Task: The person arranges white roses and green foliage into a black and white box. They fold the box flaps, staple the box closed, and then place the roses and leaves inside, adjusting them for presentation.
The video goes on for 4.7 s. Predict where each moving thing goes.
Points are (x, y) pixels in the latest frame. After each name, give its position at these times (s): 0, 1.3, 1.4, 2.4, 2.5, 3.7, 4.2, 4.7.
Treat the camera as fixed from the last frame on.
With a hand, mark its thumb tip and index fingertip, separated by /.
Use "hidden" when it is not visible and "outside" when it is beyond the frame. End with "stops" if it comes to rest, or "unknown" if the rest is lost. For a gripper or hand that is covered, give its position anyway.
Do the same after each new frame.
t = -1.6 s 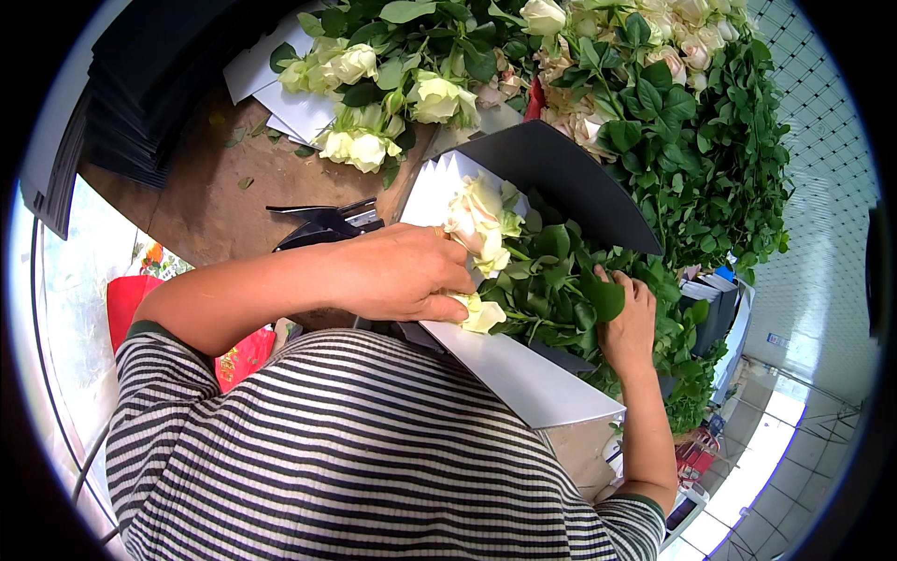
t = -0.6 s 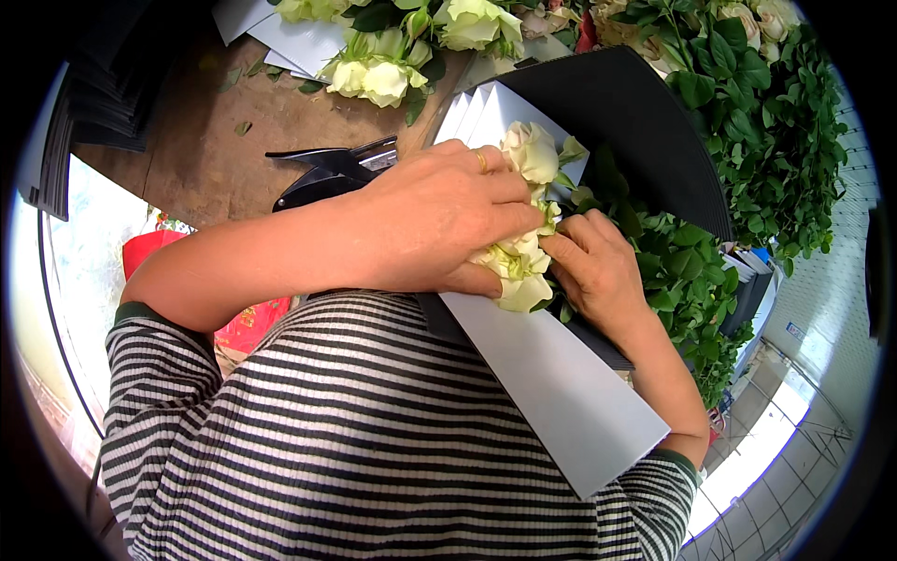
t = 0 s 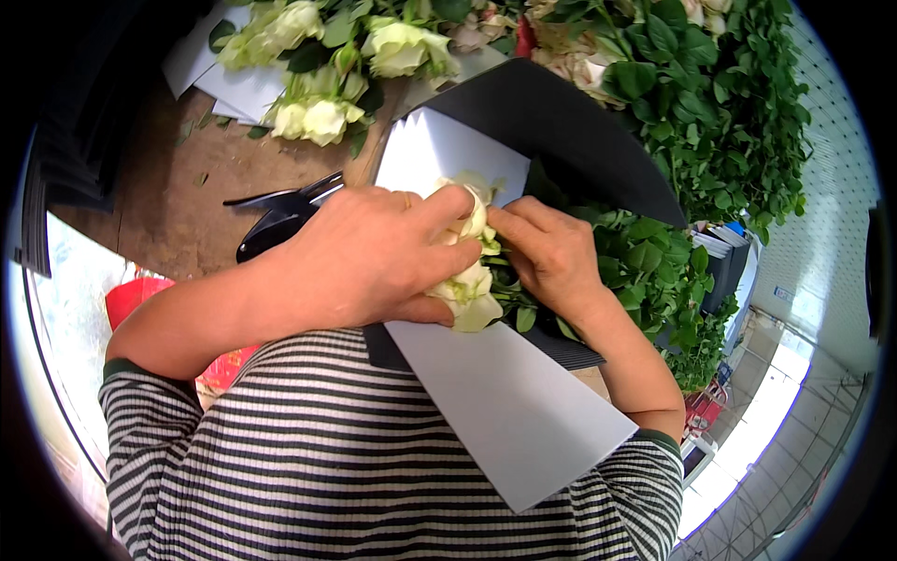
bunch of leafy white roses: (575, 266) (591, 281) (596, 282) (568, 268) (559, 270) (604, 275) (554, 291) (589, 263)
blush white rose: hidden hidden hidden (511, 159) (487, 155) (462, 163) (459, 165) (455, 167)
cream long-stemmed rose: hidden hidden hidden hidden hidden (580, 12) (571, 200) (568, 175)
left hand: (427, 310)/(476, 246) (431, 312)/(454, 248) (433, 310)/(455, 245) (441, 310)/(468, 241) (444, 311)/(471, 242) (430, 305)/(473, 206) (443, 296)/(480, 214) (443, 300)/(465, 211)
right hand: (504, 238)/(489, 214) (572, 81)/(575, 40) (571, 91)/(570, 49) (586, 219)/(580, 199) (572, 215)/(561, 186) (660, 126)/(666, 116) (737, 280)/(742, 255) (668, 275)/(676, 230)

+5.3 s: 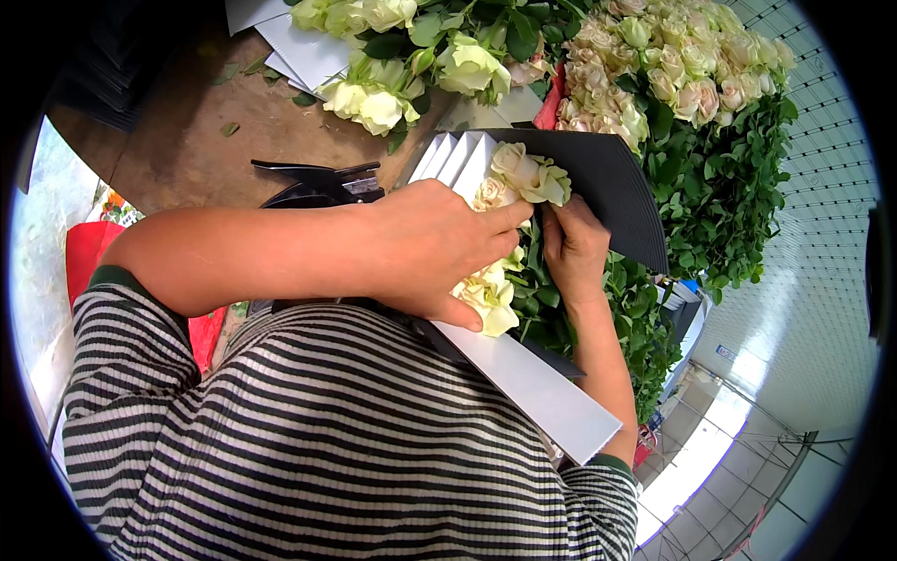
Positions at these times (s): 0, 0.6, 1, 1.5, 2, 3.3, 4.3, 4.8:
black cardboard wrapper: (605, 180) (605, 180) (605, 180) (605, 180) (605, 180) (539, 232) (525, 241) (527, 250)
white folded cardboard divider: (533, 388) (533, 388) (536, 392) (507, 233) (473, 204) (479, 289) (428, 234) (453, 194)
bunch of leafy white roses: (575, 295) (575, 297) (600, 284) (622, 311) (591, 297) (628, 330) stops
left hand: (463, 314)/(494, 232) (456, 318)/(498, 232) (462, 312)/(496, 230) (509, 194)/(510, 151) (505, 289)/(535, 216) (488, 227)/(456, 234) (461, 223)/(460, 212) (476, 236)/(469, 207)
right hand: (550, 211)/(544, 192) (548, 215)/(541, 197) (562, 397)/(544, 349) (527, 234)/(504, 254) (605, 189)/(626, 177) (518, 268)/(518, 235) (503, 276)/(519, 276) (490, 267)/(532, 236)

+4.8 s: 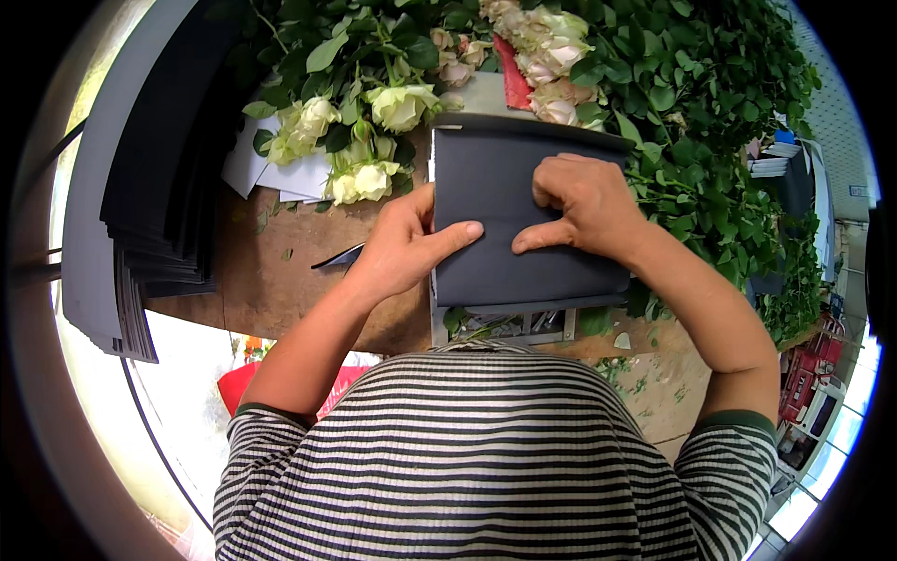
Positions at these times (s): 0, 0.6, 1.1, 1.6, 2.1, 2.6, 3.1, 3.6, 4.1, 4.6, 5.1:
black cardboard wrapper: (521, 213) (525, 212) (519, 216) (523, 214) (522, 214) (524, 212) (531, 211) (532, 206) (526, 207) (528, 212) (592, 198)
white folded cardboard divider: (432, 210) (432, 219) (432, 219) (432, 219) (432, 219) (432, 219) (436, 229) (436, 229) (435, 231) hidden hidden
bunch of leafy white roses: (694, 224) (694, 224) (694, 224) (694, 224) (694, 224) (694, 224) (709, 240) (719, 237) (718, 251) stops
black plier stapler: (341, 257) (372, 274) (352, 277) (381, 259) (318, 217) (371, 164) (336, 251) (374, 326) (397, 302) (384, 188) (541, 164)
left hand: (483, 229)/(475, 207) (354, 313)/(345, 254) (348, 307)/(378, 238) (409, 272)/(380, 242) (295, 213)/(334, 163) (351, 149)/(364, 116) (323, 235)/(346, 201) (360, 313)/(379, 276) (365, 292)/(365, 266) (436, 257)/(434, 211) (559, 281)/(535, 145)
right hand: (519, 245)/(546, 195) (522, 239)/(515, 129) (535, 235)/(528, 119) (535, 234)/(529, 116) (538, 236)/(531, 116) (541, 238)/(535, 118) (543, 231)/(539, 112) (545, 223)/(538, 106) (538, 224)/(531, 108) (522, 227)/(520, 109) (514, 231)/(551, 140)

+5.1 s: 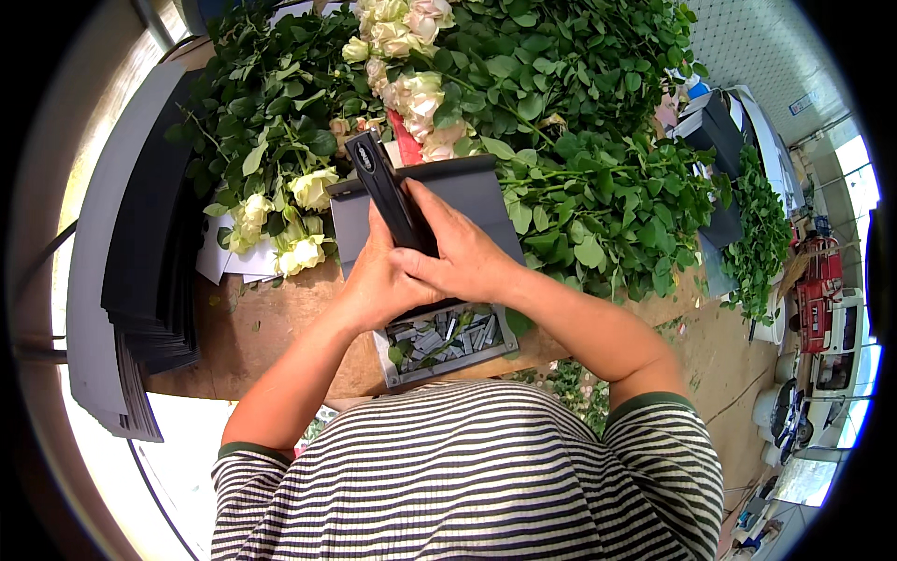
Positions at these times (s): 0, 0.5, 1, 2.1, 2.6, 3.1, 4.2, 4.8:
black cardboard wrapper: (455, 210) (434, 238) (434, 242) (426, 245) (443, 244) (507, 199) (597, 419) (561, 487)
white folded cardboard divider: hidden hidden hidden hidden (366, 266) (394, 203) hidden (565, 456)
bunch of leafy white roses: (596, 217) (596, 217) (596, 217) (596, 217) (597, 196) (657, 188) (687, 518) (552, 542)
black plier stapler: (388, 196) (551, 224) (528, 230) (318, 321) (311, 326) stops
left hand: (449, 286)/(400, 187) (449, 298)/(450, 241) (450, 298)/(451, 241) (337, 332)/(316, 290) (375, 308)/(378, 309) (417, 291)/(394, 207) (574, 419)/(592, 352) (452, 440)/(449, 418)
right hand: (399, 257)/(412, 179) (580, 255)/(558, 223) (548, 261)/(538, 226) (448, 318)/(459, 310) (484, 300)/(492, 295) (640, 218)/(573, 201) (622, 488)/(620, 471) (552, 517)/(554, 512)

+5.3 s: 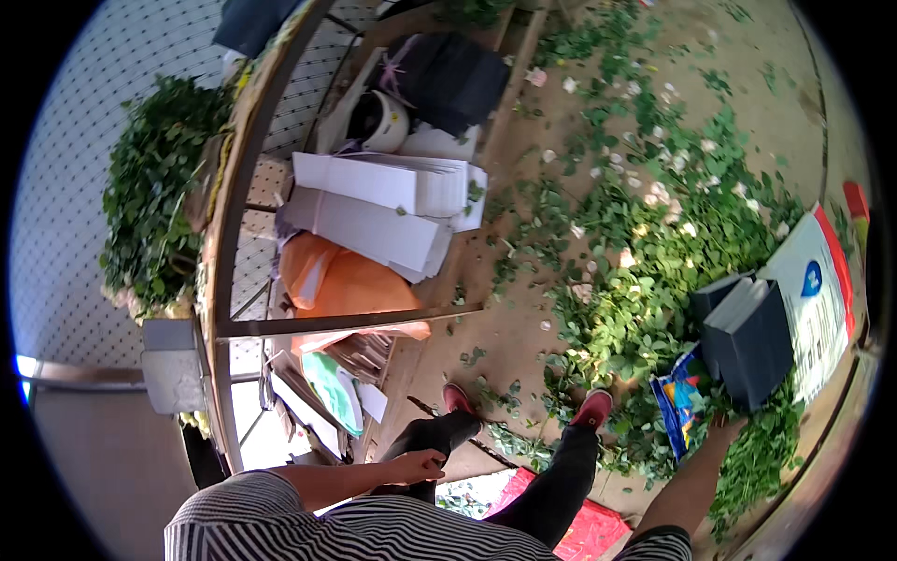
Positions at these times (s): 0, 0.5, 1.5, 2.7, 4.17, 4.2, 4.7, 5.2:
black cardboard wrapper: (196, 443) (196, 443) (124, 454) (185, 327) (189, 363) stops
white folded cardboard divider: hidden hidden hidden (159, 464) (109, 366) (93, 349) (117, 316) (182, 312)
left hand: (442, 473)/(443, 458) (212, 435)/(202, 435) (121, 475)/(114, 467) (176, 391)/(166, 390) (134, 416)/(117, 413) (130, 398)/(107, 397) (124, 363)/(136, 359) (209, 380)/(215, 375)
right hand: (749, 416)/(736, 417) (608, 367)/(609, 358) (145, 397)/(133, 382) (212, 310)/(213, 316) (80, 354)/(75, 342) (73, 354)/(69, 345) (117, 333)/(126, 335) (193, 353)/(209, 350)

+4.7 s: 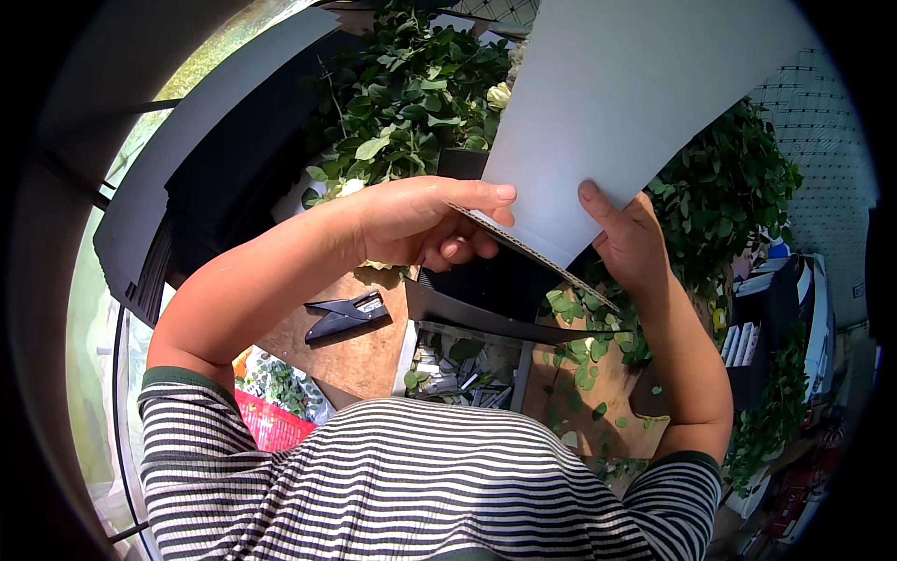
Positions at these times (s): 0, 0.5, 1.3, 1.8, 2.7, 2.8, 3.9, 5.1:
white folded cardboard divider: (603, 126) (535, 200) (525, 219) (491, 193) (540, 212) (542, 208) (568, 230) (450, 96)
cream long-stemmed rose: hidden hidden hidden hidden (726, 368) (578, 341) (787, 186) (725, 20)
left hand: (513, 196)/(517, 232) (450, 305)/(452, 297) (434, 356)/(420, 330) (435, 343)/(466, 300) (443, 318)/(465, 289) (452, 278)/(466, 274) (464, 328)/(475, 302) (461, 317)/(459, 278)
right hand: (591, 180)/(565, 172) (503, 312)/(507, 334) (468, 341)/(480, 343) (579, 256)/(568, 260) (712, 375)/(707, 366) (635, 376)/(631, 368) (786, 172)/(771, 149) (727, 40)/(735, 31)

